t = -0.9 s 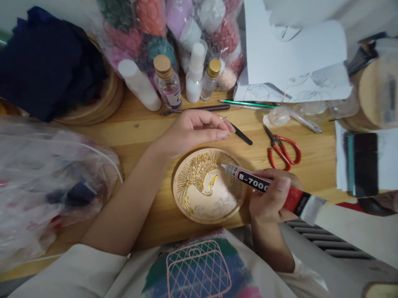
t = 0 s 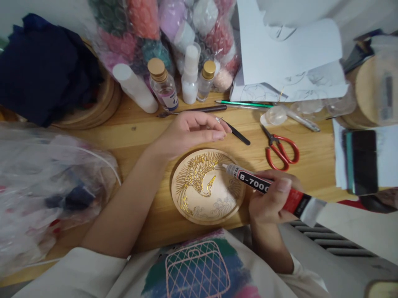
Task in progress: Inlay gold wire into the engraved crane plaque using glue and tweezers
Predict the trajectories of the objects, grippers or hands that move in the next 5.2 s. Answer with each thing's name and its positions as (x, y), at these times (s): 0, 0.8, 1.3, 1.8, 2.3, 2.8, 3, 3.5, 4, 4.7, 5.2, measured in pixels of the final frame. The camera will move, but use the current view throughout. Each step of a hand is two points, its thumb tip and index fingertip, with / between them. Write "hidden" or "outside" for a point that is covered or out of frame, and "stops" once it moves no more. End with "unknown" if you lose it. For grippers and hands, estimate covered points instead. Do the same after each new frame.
B-7000 glue tube: (273, 189) (282, 191) (280, 190) (281, 190) (284, 192) (284, 197) (297, 199) hidden hidden hidden outside
small white glue cap: (218, 120) (219, 120) (220, 120) (217, 119) (218, 119) (217, 119) (219, 118) (244, 128) hidden hidden hidden
left hand: (230, 137)/(226, 136) (230, 137)/(225, 136) (232, 137)/(226, 136) (232, 137)/(226, 137) (232, 137)/(225, 137) (230, 138)/(225, 136) (231, 137)/(225, 136) (241, 149)/(235, 152) (294, 175)/(282, 188) (297, 186)/(286, 198) (291, 186)/(282, 195)
right hand: (287, 180)/(255, 177) (293, 181)/(260, 179) (291, 180)/(260, 180) (299, 183)/(265, 181) (297, 186)/(263, 180) (296, 189)/(268, 186) (308, 187)/(277, 186) (350, 150)/(303, 153) (335, 138)/(310, 150) (337, 145)/(308, 157) (332, 145)/(303, 157)

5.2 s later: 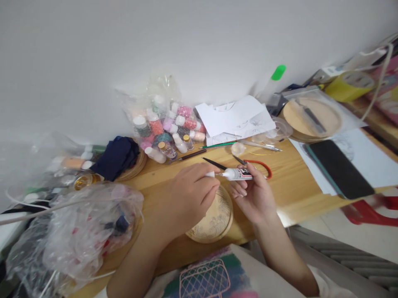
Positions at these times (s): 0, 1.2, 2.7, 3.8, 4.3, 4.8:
B-7000 glue tube: (241, 174) (242, 174) (247, 175) (177, 173) stops
small white glue cap: (211, 174) (209, 174) (205, 175) (151, 181) stops
black tweezers: (216, 164) (216, 164) (216, 164) (211, 163) (211, 168) (205, 187)
left hand: (217, 185)/(220, 193) (216, 184)/(216, 194) (211, 187)/(210, 193) (195, 183)/(197, 183) (195, 185)/(199, 185) (202, 193)/(205, 193)
right hand: (246, 162)/(242, 171) (248, 164)/(244, 171) (248, 163)/(246, 170) (217, 165)/(216, 165) (216, 172)/(216, 165) (209, 185)/(205, 183)

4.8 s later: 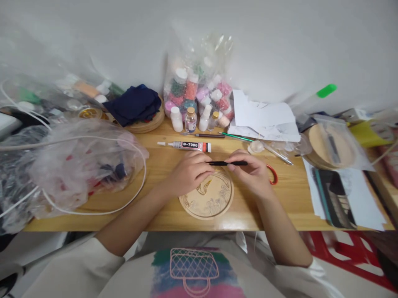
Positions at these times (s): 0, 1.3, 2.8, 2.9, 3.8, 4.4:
black tweezers: (228, 163) (242, 165) (252, 173) (251, 174) (246, 177) (246, 178)
thin gold wire piece: hidden (218, 163) (219, 170) (220, 172) (222, 173) (222, 173)
left hand: (213, 172)/(214, 173) (214, 171)/(216, 172) (207, 172)/(209, 165) (207, 175)/(208, 168) (210, 185)/(212, 173) (210, 184)/(211, 172)
right hand: (226, 165)/(225, 161) (224, 168)/(225, 162) (240, 174)/(237, 174) (239, 175)/(236, 174) (234, 178)/(232, 175) (234, 178)/(233, 177)

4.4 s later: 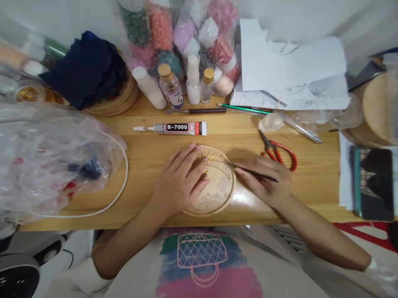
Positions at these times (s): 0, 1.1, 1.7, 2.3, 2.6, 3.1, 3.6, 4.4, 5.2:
black tweezers: (252, 172) (252, 170) (251, 171) (250, 172) (249, 172) (268, 159) (273, 172) (254, 186) (241, 183)
left hand: (206, 177)/(207, 162) (207, 178)/(210, 163) (207, 177)/(210, 163) (206, 177)/(211, 163) (205, 177)/(209, 162) (205, 176)/(207, 159) (205, 186)/(209, 159) (207, 188)/(212, 162) (208, 188)/(212, 162)
right hand: (236, 170)/(235, 169) (235, 169)/(234, 169) (234, 170)/(232, 169) (234, 170)/(229, 169) (234, 171)/(232, 169) (247, 157)/(244, 158) (248, 166)/(251, 160) (235, 175)/(235, 171) (233, 186)/(224, 165)

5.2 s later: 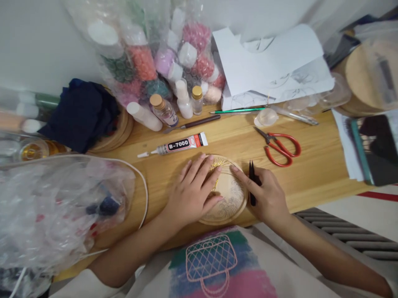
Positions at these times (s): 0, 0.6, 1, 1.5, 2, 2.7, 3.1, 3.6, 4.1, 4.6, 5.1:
right hand: (245, 187)/(232, 169) (242, 185)/(230, 167) (241, 185)/(230, 167) (241, 183)/(229, 167) (244, 181)/(227, 167) (244, 179)/(226, 167) (243, 179)/(226, 168) (244, 179)/(226, 167) (247, 180)/(235, 163) (248, 179)/(234, 165) (242, 181)/(228, 166)

